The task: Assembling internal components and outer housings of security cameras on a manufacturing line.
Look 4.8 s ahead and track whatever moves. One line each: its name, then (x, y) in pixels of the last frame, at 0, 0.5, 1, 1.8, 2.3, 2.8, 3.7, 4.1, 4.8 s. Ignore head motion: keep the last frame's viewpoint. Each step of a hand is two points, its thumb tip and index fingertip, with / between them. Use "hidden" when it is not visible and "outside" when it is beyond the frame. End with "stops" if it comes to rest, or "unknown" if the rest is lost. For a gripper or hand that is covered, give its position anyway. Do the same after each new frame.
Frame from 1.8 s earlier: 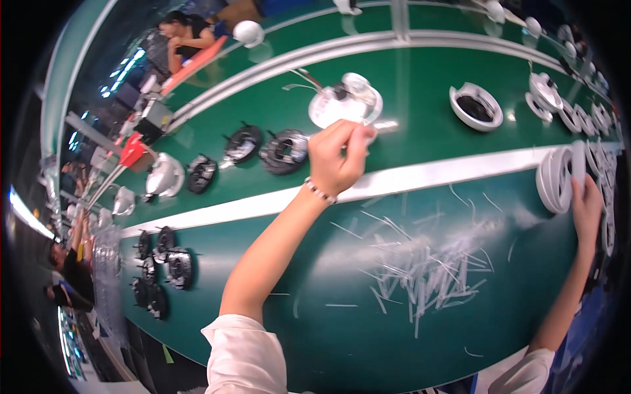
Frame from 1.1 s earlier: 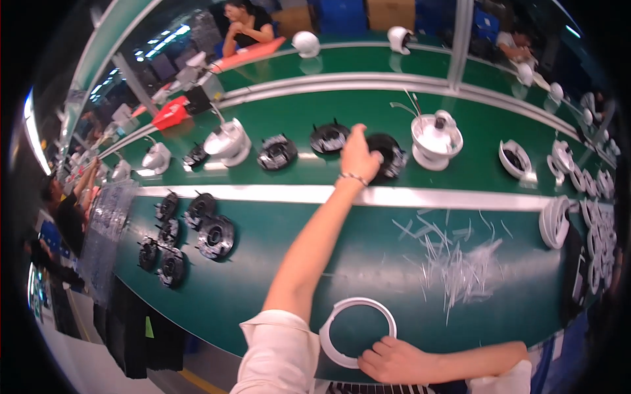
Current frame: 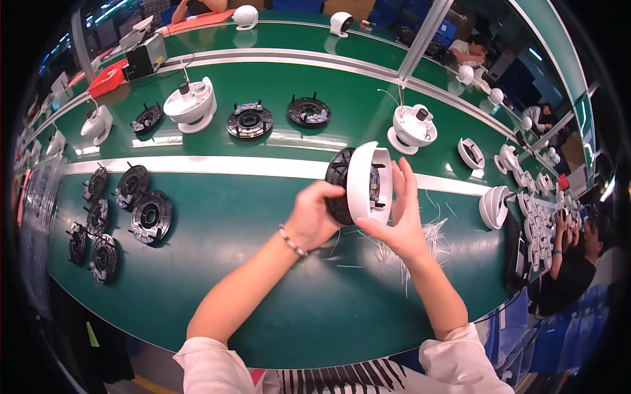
white plastic housing ring: (370, 185) (330, 204) (300, 201) (371, 135) (368, 129) stops
black disc with circuit board: (350, 186) (330, 204) (301, 202) (369, 135) (367, 129) stops
white plastic housing ring: (499, 207) (499, 207) (499, 207) (479, 206) (469, 185) (246, 292) (269, 217) (225, 230) (194, 233)
black disc with circuit board: (309, 111) (309, 111) (309, 111) (309, 111) (316, 114) (265, 127) (195, 187) (177, 225) (140, 225)
left hand: (335, 178)/(361, 169) (306, 168)/(342, 172) (279, 169)/(330, 174) (350, 115)/(351, 119) (312, 111)/(302, 89) (260, 124)/(260, 112) (215, 195)/(211, 168) (187, 189)/(234, 206) (171, 194)/(208, 203)
right hand: (357, 226)/(404, 161) (326, 259)/(384, 162) (304, 263)/(352, 161) (469, 195)/(480, 192) (457, 202)/(460, 192) (270, 331)/(260, 321) (215, 252)/(297, 191) (198, 264)/(252, 201) (168, 264)/(203, 201)

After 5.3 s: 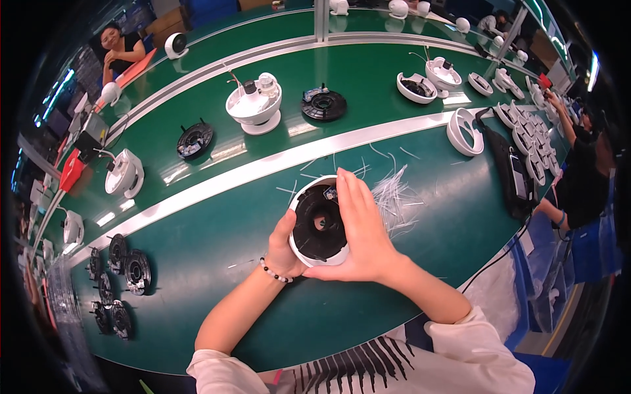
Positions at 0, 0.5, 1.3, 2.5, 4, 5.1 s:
white plastic housing ring: (322, 223) (378, 192) (366, 227) (323, 144) (399, 82) (399, 82)
black disc with circuit board: (321, 222) (372, 192) (364, 222) (323, 144) (399, 82) (399, 82)
black disc with circuit board: (323, 104) (323, 104) (323, 104) (323, 104) (227, 201) (146, 275)
black disc with circuit board: (195, 140) (195, 140) (195, 140) (195, 140) (195, 140) (248, 117)
white plastic housing ring: (466, 131) (466, 131) (466, 131) (432, 129) (451, 144) (426, 140)
left hand: (280, 207)/(330, 192) (344, 184)/(371, 173) (346, 205)/(348, 193) (298, 105)/(322, 109) (214, 197)/(206, 173) (247, 137)/(252, 121)
right hand: (314, 271)/(341, 176) (336, 240)/(394, 158) (380, 191)/(380, 206) (401, 168)/(416, 146) (414, 180)/(415, 169) (397, 175)/(399, 166)

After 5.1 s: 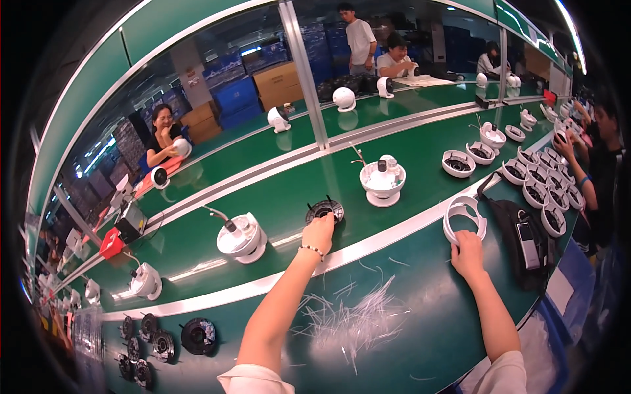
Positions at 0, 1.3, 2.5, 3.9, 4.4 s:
black disc with circuit board: (325, 214) (197, 329) (197, 329) (197, 329) (199, 311)
white plastic housing ring: (464, 220) (465, 217) (464, 217) outside outside
left hand: (324, 231)/(329, 217) (235, 393)/(236, 381) unknown
right hand: (454, 246)/(455, 237) (456, 235)/(458, 228) (458, 235)/(460, 228) outside outside/(258, 376)

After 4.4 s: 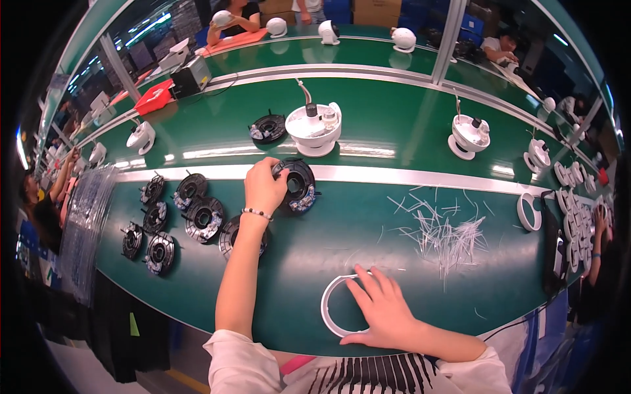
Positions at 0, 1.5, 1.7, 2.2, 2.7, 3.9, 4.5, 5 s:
black disc with circuit board: (294, 185) (359, 238) (353, 241) (345, 245) (350, 241) (285, 127) (331, 116) (331, 116)
white plastic housing ring: (353, 305) (363, 229) (352, 234) (339, 246) (349, 243) (283, 127) (331, 116) (331, 116)
white plastic housing ring: (529, 212) (529, 212) (529, 212) (529, 212) (529, 212) (529, 212) (536, 208) (537, 194)
black disc with circuit board: (268, 128) (268, 128) (268, 128) (268, 128) (268, 128) (268, 128) (268, 128) (394, 127)
left hand: (285, 172)/(277, 165) (334, 212)/(370, 215) (317, 206)/(371, 219) (336, 222)/(366, 222) (337, 210)/(367, 219) (263, 131)/(273, 136) (364, 115)/(359, 102) (372, 128)/(369, 117)
right hand: (346, 341)/(354, 282) (351, 282)/(381, 209) (350, 286)/(378, 210) (349, 286)/(363, 218) (368, 264)/(364, 249) (501, 233)/(512, 224) (521, 227)/(524, 223) (522, 231)/(526, 228)

